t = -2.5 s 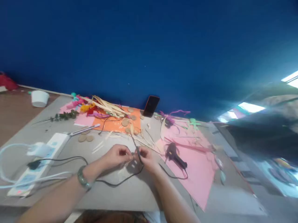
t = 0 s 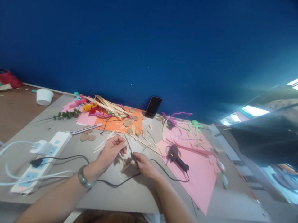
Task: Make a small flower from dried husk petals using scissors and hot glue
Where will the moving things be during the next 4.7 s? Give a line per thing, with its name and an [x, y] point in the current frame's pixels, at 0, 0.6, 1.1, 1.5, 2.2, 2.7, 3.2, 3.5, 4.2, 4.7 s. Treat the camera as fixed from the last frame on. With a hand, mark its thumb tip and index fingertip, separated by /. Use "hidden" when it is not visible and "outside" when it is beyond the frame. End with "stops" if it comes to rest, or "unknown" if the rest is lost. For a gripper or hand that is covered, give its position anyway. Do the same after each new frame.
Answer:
black-handled scissors: [132, 154] [138, 148] [138, 148] [140, 149] [133, 153] [133, 153] [135, 152] [143, 143] [145, 143] [142, 145]
small dried husk petal: [126, 143] [127, 145] [126, 146] [129, 147] [127, 144] [127, 144] [126, 146] [124, 160] [120, 145] [116, 134]
pale dried husk piece: [111, 134] [111, 134] [111, 134] [111, 134] [111, 134] [111, 134] [111, 134] [111, 134] [120, 140] [127, 146]
left hand: [127, 142]/[125, 145] [128, 143]/[126, 145] [128, 144]/[123, 145] [131, 147]/[126, 145] [127, 143]/[125, 145] [127, 143]/[126, 146] [127, 143]/[125, 146] [121, 162]/[121, 165] [108, 133]/[107, 135] [128, 144]/[124, 146]
right hand: [129, 161]/[136, 163] [134, 152]/[137, 159] [136, 153]/[138, 158] [135, 154]/[139, 156] [130, 161]/[136, 162] [130, 160]/[136, 163] [130, 157]/[138, 160] [139, 148]/[141, 155] [141, 147]/[142, 155] [137, 149]/[139, 153]

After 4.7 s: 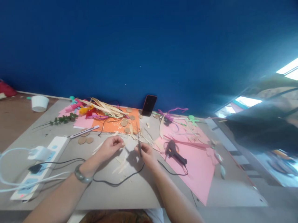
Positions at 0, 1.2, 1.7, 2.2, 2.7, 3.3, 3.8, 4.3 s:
black-handled scissors: [139, 143] [132, 148] [130, 152] [135, 146] [135, 148] [134, 149] [134, 147] [132, 149]
pale dried husk piece: [124, 145] [124, 142] [124, 142] [125, 145] [129, 150] [127, 151] [128, 149] [122, 140]
left hand: [126, 143]/[122, 145] [126, 141]/[123, 143] [124, 141]/[123, 144] [126, 143]/[125, 143] [130, 147]/[128, 149] [129, 146]/[127, 147] [130, 147]/[127, 147] [122, 139]/[121, 140]
right hand: [134, 147]/[137, 151] [129, 155]/[133, 157] [127, 159]/[133, 160] [130, 151]/[136, 155] [131, 151]/[134, 155] [130, 153]/[135, 157] [130, 151]/[135, 155] [130, 154]/[136, 157]

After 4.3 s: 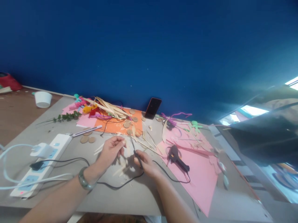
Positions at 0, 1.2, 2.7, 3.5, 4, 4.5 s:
pale dried husk piece: [125, 142] [125, 142] [125, 142] [127, 145] [133, 155] [131, 149]
left hand: [126, 141]/[124, 142] [125, 141]/[124, 143] [125, 141]/[122, 144] [126, 143]/[123, 144] [131, 159]/[132, 154] [132, 150]/[130, 144]
right hand: [133, 157]/[138, 161] [129, 162]/[136, 165] [129, 163]/[136, 165] [133, 157]/[137, 161] [133, 156]/[138, 160] [136, 153]/[140, 157]

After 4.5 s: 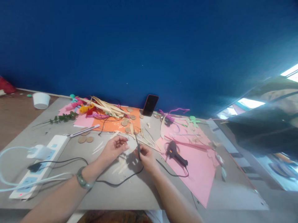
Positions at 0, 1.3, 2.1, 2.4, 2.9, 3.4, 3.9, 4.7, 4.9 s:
black-handled scissors: [138, 147] [131, 152] [131, 153] [131, 153] [133, 150] [138, 147] [137, 146] [130, 152] [130, 152]
pale dried husk piece: [129, 147] [125, 141] [125, 141] [124, 142] [125, 144] [133, 157] [131, 155] [125, 143] [124, 143]
left hand: [130, 148]/[128, 141] [125, 141]/[123, 144] [124, 141]/[122, 144] [124, 141]/[122, 144] [125, 141]/[124, 145] [133, 162]/[131, 164] [132, 150]/[130, 148] [125, 141]/[123, 144] [125, 142]/[123, 144]
right hand: [134, 150]/[138, 154] [128, 159]/[133, 161] [129, 159]/[136, 162] [128, 159]/[136, 162] [129, 155]/[137, 160] [134, 151]/[138, 154] [133, 152]/[137, 155] [130, 161]/[134, 162] [129, 159]/[134, 162]

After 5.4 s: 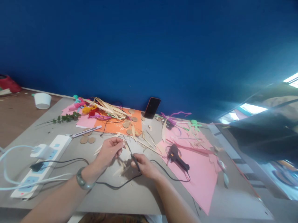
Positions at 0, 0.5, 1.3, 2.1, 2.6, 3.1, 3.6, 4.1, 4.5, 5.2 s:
black-handled scissors: [132, 155] [134, 155] [137, 152] [134, 156] [134, 156] [136, 155] [135, 152] [138, 150] [138, 149] [135, 155]
pale dried husk piece: [125, 144] [125, 145] [125, 146] [127, 147] [127, 147] [126, 148] [131, 154] [132, 154] [132, 153] [127, 146]
left hand: [126, 143]/[123, 145] [125, 142]/[123, 145] [127, 144]/[124, 147] [126, 145]/[125, 147] [127, 145]/[125, 148] [127, 146]/[124, 148] [130, 162]/[132, 154] [132, 154]/[130, 147] [133, 151]/[130, 153] [126, 143]/[124, 146]
right hand: [128, 163]/[135, 165] [130, 163]/[137, 164] [133, 156]/[141, 159] [131, 165]/[137, 165] [132, 165]/[138, 165] [133, 162]/[143, 162] [132, 157]/[137, 161] [134, 154]/[139, 158] [134, 154]/[139, 157] [133, 164]/[140, 164]

